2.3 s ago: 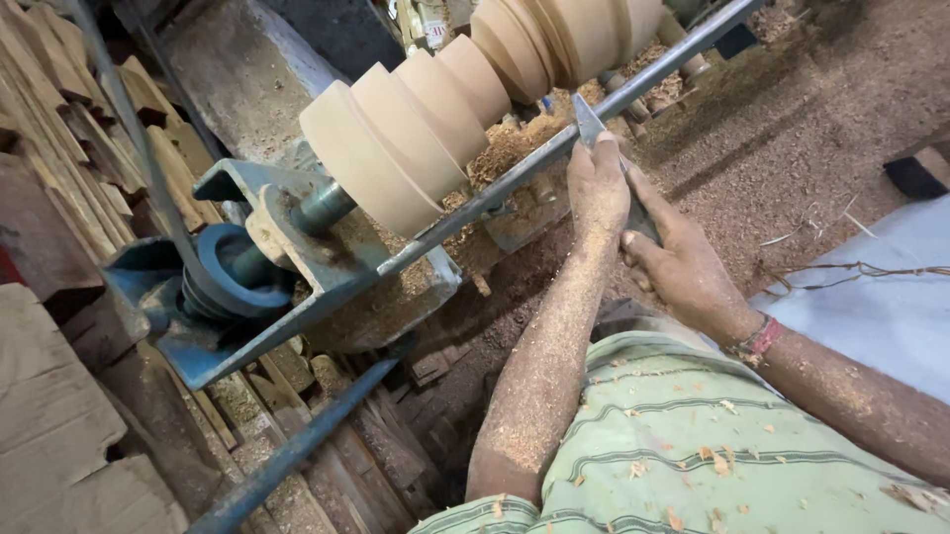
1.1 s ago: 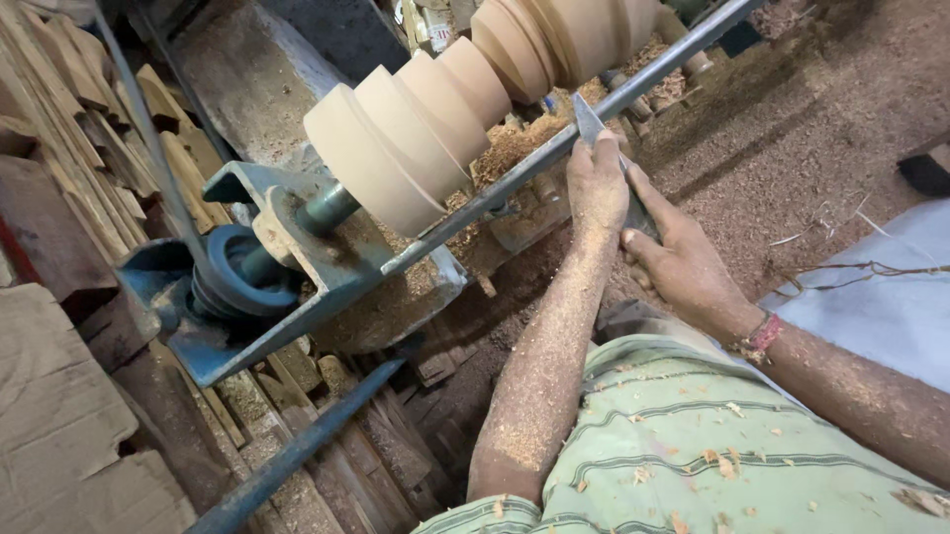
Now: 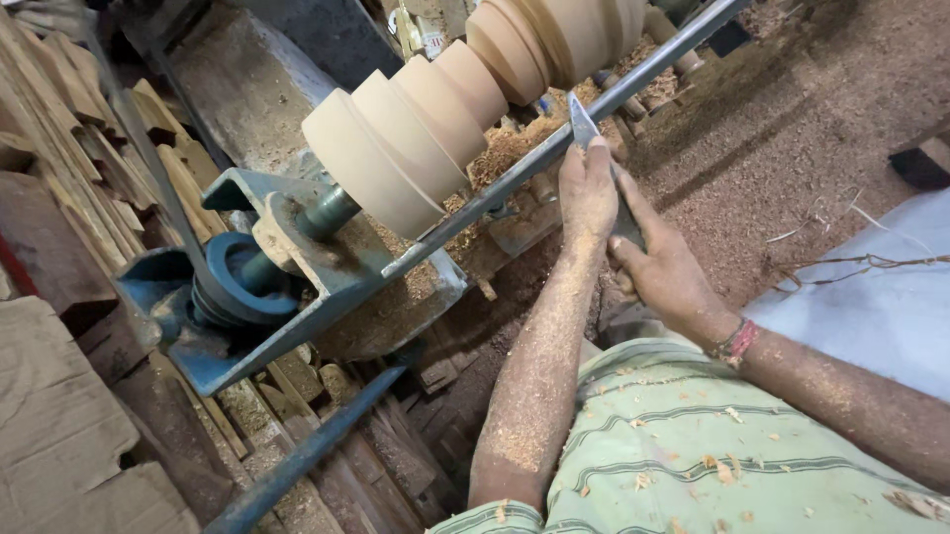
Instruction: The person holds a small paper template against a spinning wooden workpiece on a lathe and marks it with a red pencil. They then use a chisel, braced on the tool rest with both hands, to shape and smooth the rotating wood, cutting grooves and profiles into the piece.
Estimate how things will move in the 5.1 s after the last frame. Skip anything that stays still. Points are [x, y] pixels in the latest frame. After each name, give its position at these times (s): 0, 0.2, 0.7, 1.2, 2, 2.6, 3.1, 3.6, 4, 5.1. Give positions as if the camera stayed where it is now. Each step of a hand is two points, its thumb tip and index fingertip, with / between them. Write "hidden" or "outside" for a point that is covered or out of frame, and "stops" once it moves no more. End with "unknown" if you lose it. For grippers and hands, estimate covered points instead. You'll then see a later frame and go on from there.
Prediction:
left hand: [599, 143]/[613, 153] [603, 139]/[613, 147] [601, 126]/[621, 134] [598, 139]/[614, 154] [597, 133]/[619, 144] [595, 136]/[613, 151] [600, 141]/[620, 157] [598, 132]/[620, 147] [587, 143]/[605, 159] [586, 142]/[608, 158]
right hand: [610, 250]/[618, 172] [613, 244]/[620, 165] [633, 225]/[626, 154] [612, 248]/[620, 170] [613, 234]/[616, 165] [606, 245]/[614, 168] [609, 244]/[617, 169] [610, 234]/[615, 161] [596, 249]/[608, 178] [596, 246]/[607, 176]

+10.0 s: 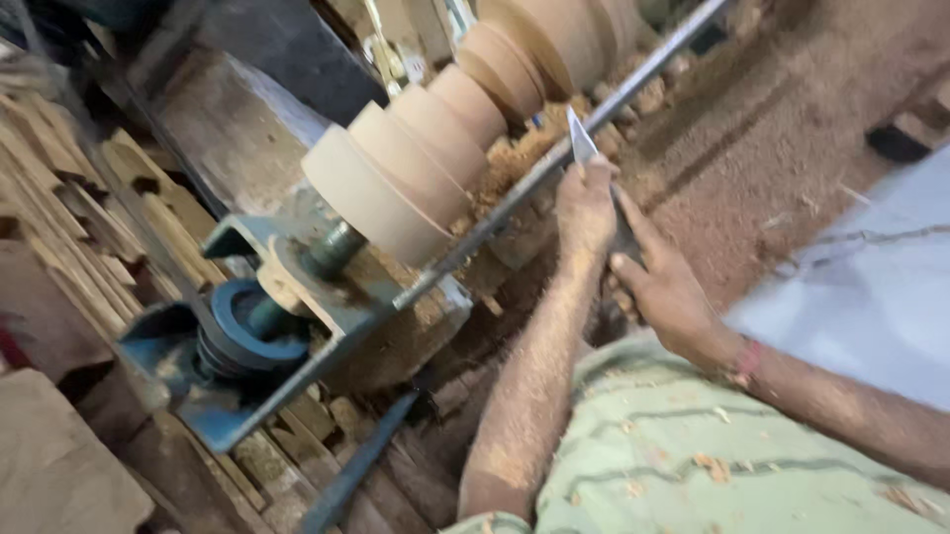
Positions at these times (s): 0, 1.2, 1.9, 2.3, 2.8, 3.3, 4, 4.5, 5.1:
flat steel chisel: [607, 199] [609, 200] [619, 218] [613, 202] stops
left hand: [594, 158]/[606, 171] [600, 158]/[617, 173] [610, 186]/[623, 198] [599, 169]/[617, 184] [596, 162]/[616, 173] stops
right hand: [610, 261]/[617, 188] [612, 263]/[619, 191] [628, 283]/[630, 211] [620, 267]/[624, 197] [617, 261]/[621, 190] [615, 261]/[622, 188] [613, 267]/[619, 198] [612, 261]/[617, 189] [610, 260]/[620, 191]

